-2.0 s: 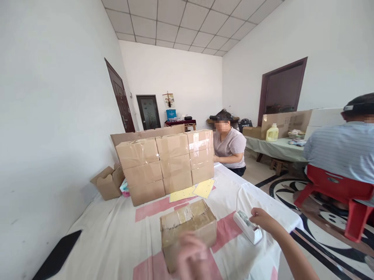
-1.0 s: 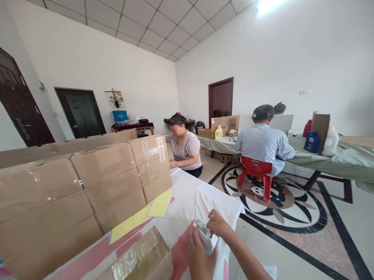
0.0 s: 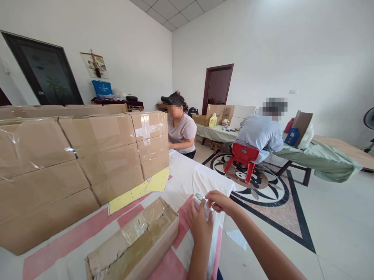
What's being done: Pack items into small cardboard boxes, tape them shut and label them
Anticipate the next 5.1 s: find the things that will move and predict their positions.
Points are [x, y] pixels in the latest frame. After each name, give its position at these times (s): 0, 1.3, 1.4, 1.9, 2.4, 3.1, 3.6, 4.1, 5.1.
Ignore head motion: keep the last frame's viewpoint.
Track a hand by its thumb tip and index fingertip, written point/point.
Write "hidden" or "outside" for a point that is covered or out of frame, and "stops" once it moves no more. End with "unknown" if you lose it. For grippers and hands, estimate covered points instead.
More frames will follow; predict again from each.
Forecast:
left hand: [207, 211]/[203, 200] [209, 215]/[202, 200] [209, 216]/[202, 200] [207, 219]/[200, 200] [206, 212]/[203, 198] [197, 193]/[200, 191] [199, 194]/[200, 190] [213, 211]/[199, 187] [210, 206]/[200, 189]
right hand: [205, 198]/[207, 199] [207, 209]/[208, 206] [208, 207]/[209, 207] [207, 202]/[206, 206] [209, 201]/[208, 206] [213, 199]/[208, 201] [205, 199]/[207, 207] [211, 199]/[213, 206] [214, 204]/[216, 214]

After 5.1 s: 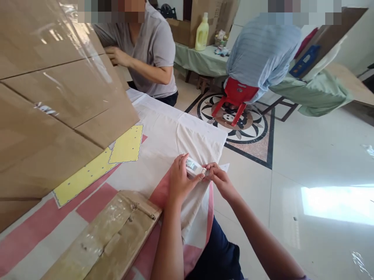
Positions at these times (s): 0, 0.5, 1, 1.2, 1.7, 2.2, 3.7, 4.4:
left hand: [203, 173]/[189, 154] [201, 172]/[187, 154] [201, 172]/[186, 154] [200, 171]/[185, 153] [202, 172]/[186, 155] [200, 169]/[185, 155] [201, 171]/[186, 154] [210, 182]/[188, 159]
right hand: [208, 174]/[210, 183] [210, 173]/[210, 183] [210, 174]/[211, 183] [210, 176]/[213, 183] [210, 176]/[210, 182] [211, 177]/[210, 181] [212, 179]/[210, 182] [212, 184]/[209, 183]

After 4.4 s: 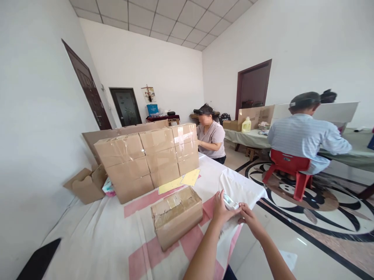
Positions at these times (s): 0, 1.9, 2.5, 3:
white tape dispenser: [230, 205] [217, 187] stops
left hand: [240, 210]/[224, 189] [194, 245]/[200, 252] [166, 214]/[171, 217] [160, 208]/[159, 211]

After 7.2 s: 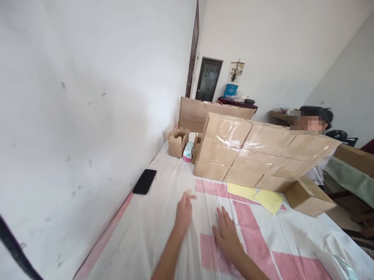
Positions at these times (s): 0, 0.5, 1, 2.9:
left hand: [190, 196]/[193, 193] [174, 146]/[166, 145] [168, 147]/[171, 151] unknown
right hand: [215, 224]/[216, 208] [183, 156]/[191, 152] unknown

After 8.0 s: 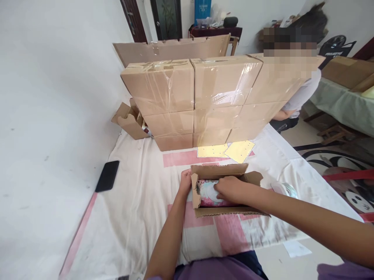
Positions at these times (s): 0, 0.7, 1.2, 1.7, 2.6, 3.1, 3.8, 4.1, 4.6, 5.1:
small cardboard box with notched flaps: [225, 191] [225, 194] [219, 198] [223, 202] [229, 192] [224, 196] stops
left hand: [194, 169]/[192, 178] [191, 168]/[194, 175] [194, 181]/[196, 172] [194, 187]/[196, 186] [252, 221]/[266, 220] unknown
right hand: [220, 195]/[223, 194] [207, 192]/[210, 190] [243, 199]/[235, 195] [273, 217]/[243, 197] [253, 197]/[248, 184] [253, 204]/[247, 197] [250, 204]/[247, 196] [267, 212]/[266, 204] [315, 213]/[309, 209] [307, 203]/[298, 206]

